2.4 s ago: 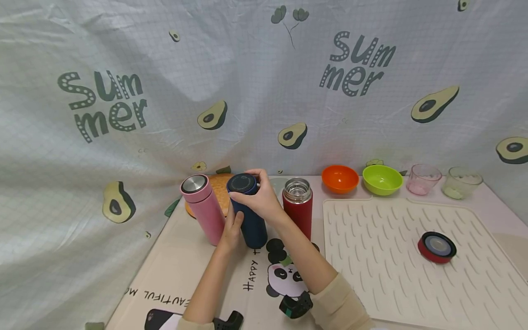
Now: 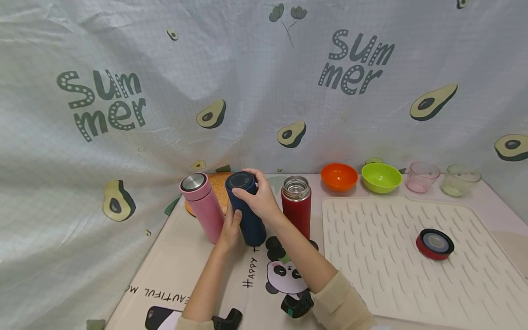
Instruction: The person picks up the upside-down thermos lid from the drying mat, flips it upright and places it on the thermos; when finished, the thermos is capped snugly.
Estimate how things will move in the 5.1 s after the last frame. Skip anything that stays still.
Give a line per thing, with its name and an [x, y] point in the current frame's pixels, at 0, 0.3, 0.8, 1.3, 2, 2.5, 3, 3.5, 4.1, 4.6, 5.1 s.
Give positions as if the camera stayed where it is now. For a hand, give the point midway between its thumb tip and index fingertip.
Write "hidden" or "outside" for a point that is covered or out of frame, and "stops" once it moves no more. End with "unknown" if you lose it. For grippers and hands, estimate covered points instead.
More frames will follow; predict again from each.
red thermos lid with steel top: [435, 244] [435, 244] [435, 244] [435, 244] [435, 243] [399, 238] [331, 261] [308, 270] [297, 256] [308, 264] [318, 230]
left hand: [233, 195] [234, 199] [230, 218] [266, 244] [285, 259] [285, 257] [299, 257] [304, 264] [292, 254] [301, 263] [287, 232]
right hand: [235, 180] [237, 178] [256, 217] [349, 225] [429, 242] [392, 239] [324, 263] [299, 272] [307, 256] [298, 261] [308, 228]

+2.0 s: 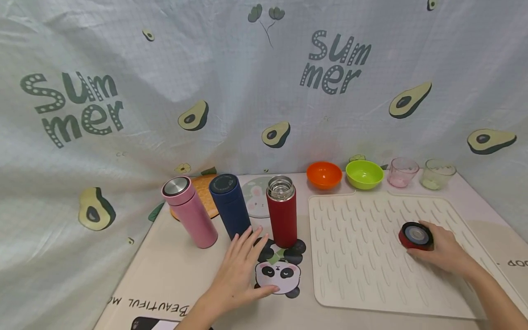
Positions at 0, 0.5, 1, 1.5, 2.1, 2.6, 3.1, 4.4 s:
red thermos lid with steel top: [416, 237] [381, 233] [316, 259] [293, 269] [281, 257] [292, 264] [301, 229] [280, 178]
left hand: [271, 260] [271, 258] [285, 257] [289, 264] [277, 255] [285, 263] [271, 233] [272, 192]
right hand: [410, 236] [375, 235] [309, 261] [285, 272] [292, 256] [283, 261] [292, 227] [275, 177]

